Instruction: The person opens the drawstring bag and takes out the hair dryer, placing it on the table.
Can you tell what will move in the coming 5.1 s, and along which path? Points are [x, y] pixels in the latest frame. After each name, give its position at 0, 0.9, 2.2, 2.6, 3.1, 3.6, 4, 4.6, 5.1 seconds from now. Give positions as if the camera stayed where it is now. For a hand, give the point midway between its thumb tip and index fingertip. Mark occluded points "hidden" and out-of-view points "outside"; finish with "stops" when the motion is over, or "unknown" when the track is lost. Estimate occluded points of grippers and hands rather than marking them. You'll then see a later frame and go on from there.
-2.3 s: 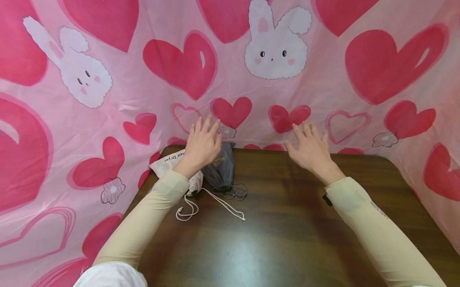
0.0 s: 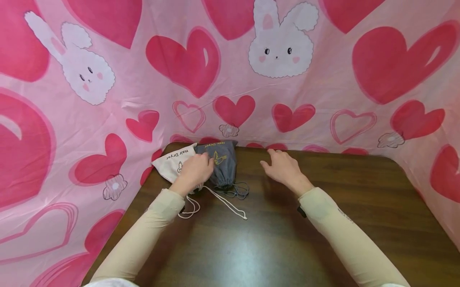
gray drawstring bag: [221, 163] [221, 163] [219, 162] [220, 162] [222, 162] [226, 163] [228, 165] [231, 166] [232, 166]
left hand: [208, 161] [210, 178] [214, 183] [216, 184] [221, 184] [226, 187] [229, 189] [234, 193] [240, 191]
right hand: [266, 157] [246, 174] [233, 182] [235, 184] [242, 184] [247, 184] [252, 186] [256, 187] [257, 186]

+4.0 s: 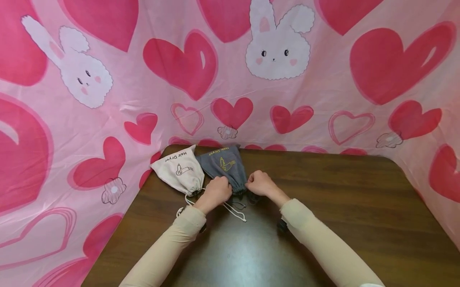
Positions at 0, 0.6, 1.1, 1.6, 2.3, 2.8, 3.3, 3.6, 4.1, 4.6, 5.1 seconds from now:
left hand: [228, 190] [233, 195] [238, 192] [239, 193] [241, 193] [244, 196] stops

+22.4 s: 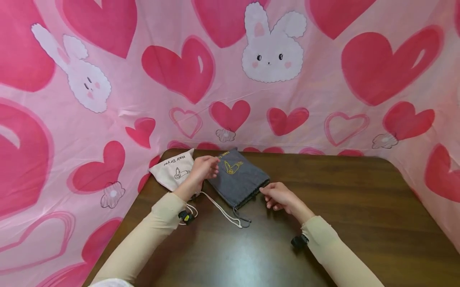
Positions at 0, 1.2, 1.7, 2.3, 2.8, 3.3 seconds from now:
left hand: [219, 161] [211, 154] stops
right hand: [261, 194] [253, 200] stops

